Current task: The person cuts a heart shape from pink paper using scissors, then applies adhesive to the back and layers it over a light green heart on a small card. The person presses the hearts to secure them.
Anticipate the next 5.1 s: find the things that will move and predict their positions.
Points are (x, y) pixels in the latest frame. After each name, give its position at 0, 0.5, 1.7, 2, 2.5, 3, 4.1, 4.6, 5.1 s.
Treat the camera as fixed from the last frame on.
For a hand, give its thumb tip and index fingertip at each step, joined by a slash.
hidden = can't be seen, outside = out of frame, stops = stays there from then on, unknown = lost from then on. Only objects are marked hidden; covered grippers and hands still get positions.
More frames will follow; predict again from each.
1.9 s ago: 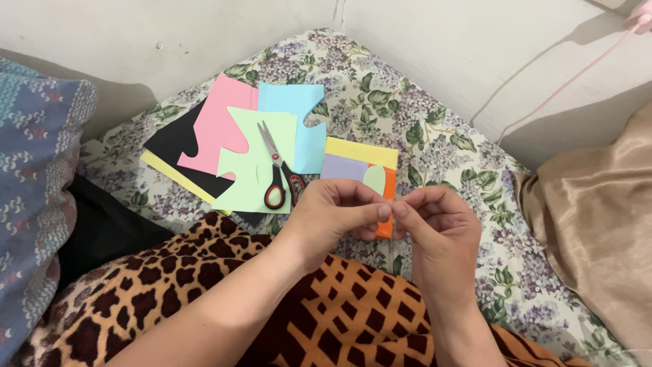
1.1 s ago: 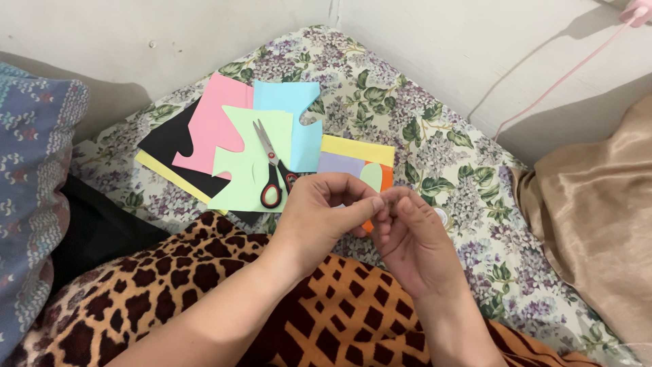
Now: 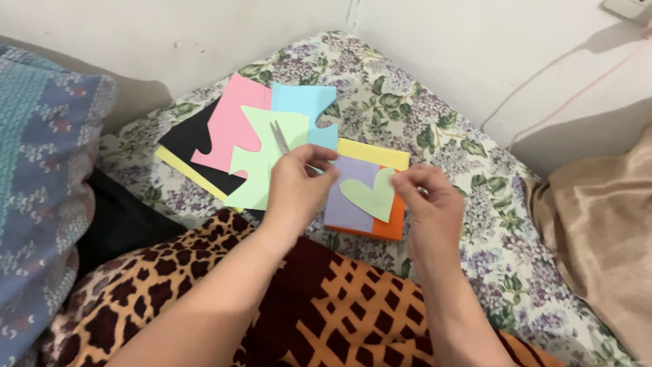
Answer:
small yellow tape dispenser: (442, 221) (442, 221) (442, 221) (442, 221) (442, 221) (435, 222) (403, 200) (389, 204) (418, 200)
left hand: (336, 173)/(335, 158) (335, 186)/(318, 177) (342, 184)/(321, 177) (342, 186)/(320, 176) (336, 176)/(322, 171) (345, 171)/(336, 159) (386, 200)/(383, 192) (371, 190)/(367, 191) (367, 186)/(360, 184)
right hand: (397, 179)/(398, 180) (347, 186)/(353, 185) (347, 189)/(385, 165) (349, 190)/(385, 168) (365, 201)/(388, 177) (414, 236)/(436, 209) (393, 209)/(399, 181) (379, 209)/(390, 187) (402, 212)/(410, 182)

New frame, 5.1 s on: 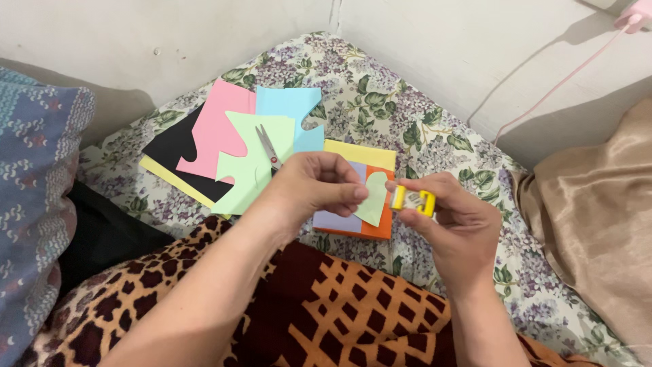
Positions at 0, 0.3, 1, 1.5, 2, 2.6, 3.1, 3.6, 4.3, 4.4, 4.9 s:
small yellow tape dispenser: (414, 201) (460, 194) hidden hidden hidden hidden (438, 207) stops
piece of clear tape: (379, 194) (371, 191) (373, 191) (377, 191) (391, 201) (382, 188) (389, 191) (386, 194) (390, 197) (389, 192) (382, 187)
left hand: (362, 189)/(355, 187) (365, 187)/(356, 188) (356, 195)/(362, 192) (353, 175)/(361, 177) (382, 202)/(382, 201) (371, 185)/(368, 186) (372, 190)/(372, 193) (375, 190)/(372, 193) (387, 198)/(383, 197) (378, 193)/(380, 194) (374, 184)/(371, 190)
right hand: (398, 214)/(404, 183) (493, 195)/(473, 186) (403, 201)/(400, 173) (387, 199)/(388, 196) (402, 198)/(402, 193) (407, 187)/(395, 182) (405, 194)/(387, 194) (398, 197)/(389, 193) (394, 192)/(394, 190) (395, 192)/(397, 190) (398, 196)/(391, 188)

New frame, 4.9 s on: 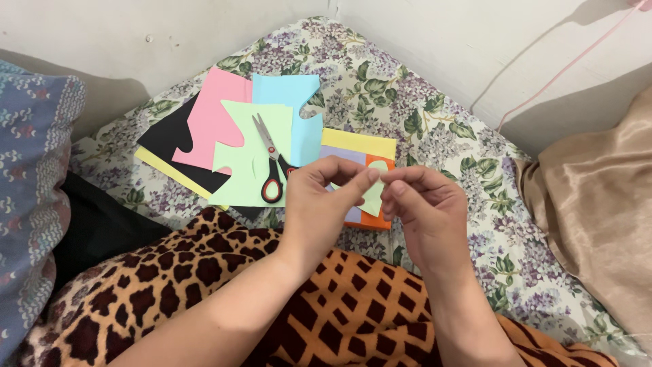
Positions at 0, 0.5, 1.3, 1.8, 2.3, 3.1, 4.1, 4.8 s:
small yellow tape dispenser: (438, 196) (438, 196) (438, 196) (438, 196) (438, 196) (438, 196) (425, 183) (383, 185)
piece of clear tape: (381, 176) (405, 177) (367, 202) (363, 201) hidden hidden hidden hidden
left hand: (373, 173)/(370, 180) (358, 175)/(354, 174) (353, 206)/(354, 196) (356, 207)/(355, 206) (362, 210)/(357, 207) (358, 196)/(355, 190) (372, 198)/(373, 173) (372, 191)/(374, 172)
right hand: (398, 185)/(390, 177) (412, 174)/(410, 174) (373, 202)/(378, 202) (370, 204)/(378, 202) (375, 204)/(389, 208) (379, 203)/(392, 203) (411, 195)/(426, 175) (380, 198)/(379, 169)

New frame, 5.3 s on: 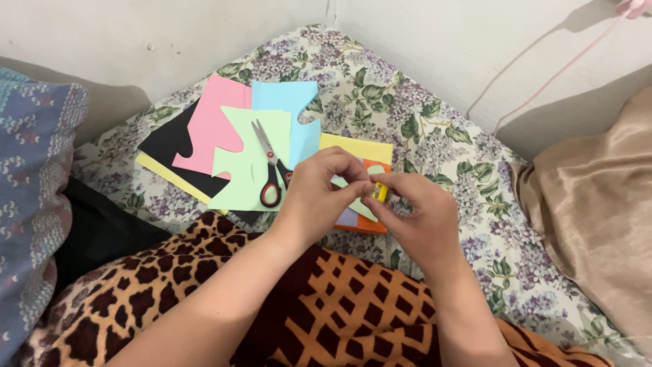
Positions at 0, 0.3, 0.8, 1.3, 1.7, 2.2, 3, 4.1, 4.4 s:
small yellow tape dispenser: (380, 191) (375, 191) (383, 192) (386, 192) (388, 199) (393, 195) (409, 202) (418, 204) (419, 204)
piece of clear tape: hidden hidden hidden hidden hidden (366, 187) (379, 197) (371, 186) (377, 183)
left hand: (367, 184)/(363, 183) (358, 181)/(348, 179) (350, 177)/(347, 183) (351, 176)/(348, 183) (353, 178)/(349, 185) (352, 178)/(347, 183) (369, 194)/(364, 192) (358, 186)/(365, 189) (350, 176)/(351, 163)
right hand: (366, 200)/(375, 177) (370, 200)/(381, 176) (381, 201)/(388, 175) (383, 201)/(389, 175) (382, 208)/(388, 185) (386, 203)/(397, 183) (407, 214)/(422, 191) (381, 189)/(382, 184) (387, 181)/(389, 183)

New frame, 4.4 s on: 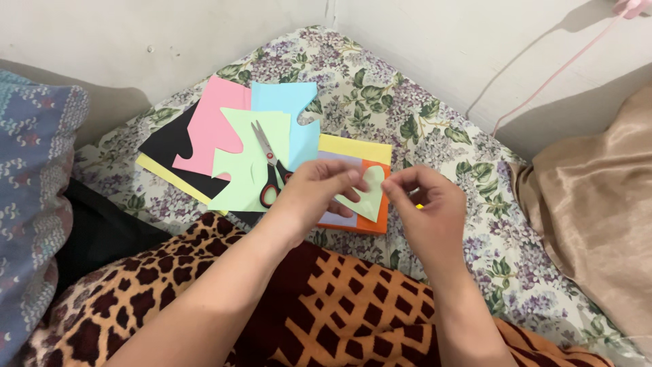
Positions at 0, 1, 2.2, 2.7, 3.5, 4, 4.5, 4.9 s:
left hand: (352, 177)/(353, 164) (373, 187)/(369, 188) (369, 185)/(368, 185) (371, 188)/(369, 186) (355, 174)/(370, 185) (369, 189)/(373, 190) (370, 184)/(372, 189) (370, 181)/(367, 189)
right hand: (388, 182)/(390, 184) (405, 180)/(396, 161) (389, 180)/(381, 181) (390, 181)/(385, 178) (410, 175)/(391, 182) (388, 181)/(380, 186) (401, 178)/(372, 190) (400, 181)/(374, 189)

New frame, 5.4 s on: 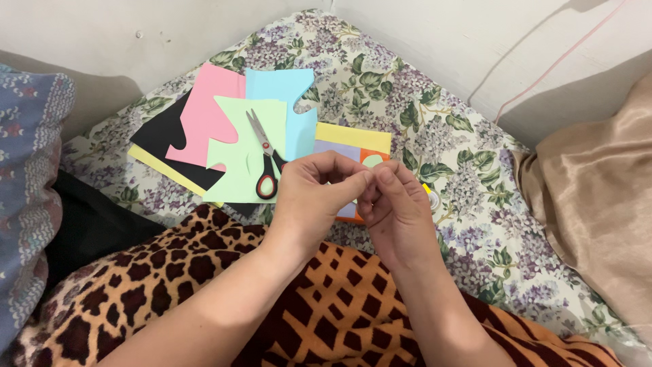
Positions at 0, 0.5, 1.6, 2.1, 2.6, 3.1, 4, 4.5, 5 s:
light green paper heart: (372, 163) (372, 163) (372, 163) (372, 163) (372, 163) (352, 186) (344, 185) (357, 177) (356, 151)
left hand: (367, 174)/(367, 177) (363, 173)/(369, 172) (369, 211)/(365, 180) (367, 212)/(364, 180) (367, 206)/(363, 177) (362, 167)/(349, 155) (352, 159)/(348, 155) (357, 158)/(354, 161) (345, 151)/(340, 155)
right hand: (387, 170)/(380, 178) (388, 167)/(383, 170) (376, 164)/(388, 159) (375, 164)/(396, 155) (376, 165)/(393, 157) (372, 158)/(384, 150) (365, 167)/(365, 162) (381, 157)/(383, 160) (381, 157)/(383, 149)

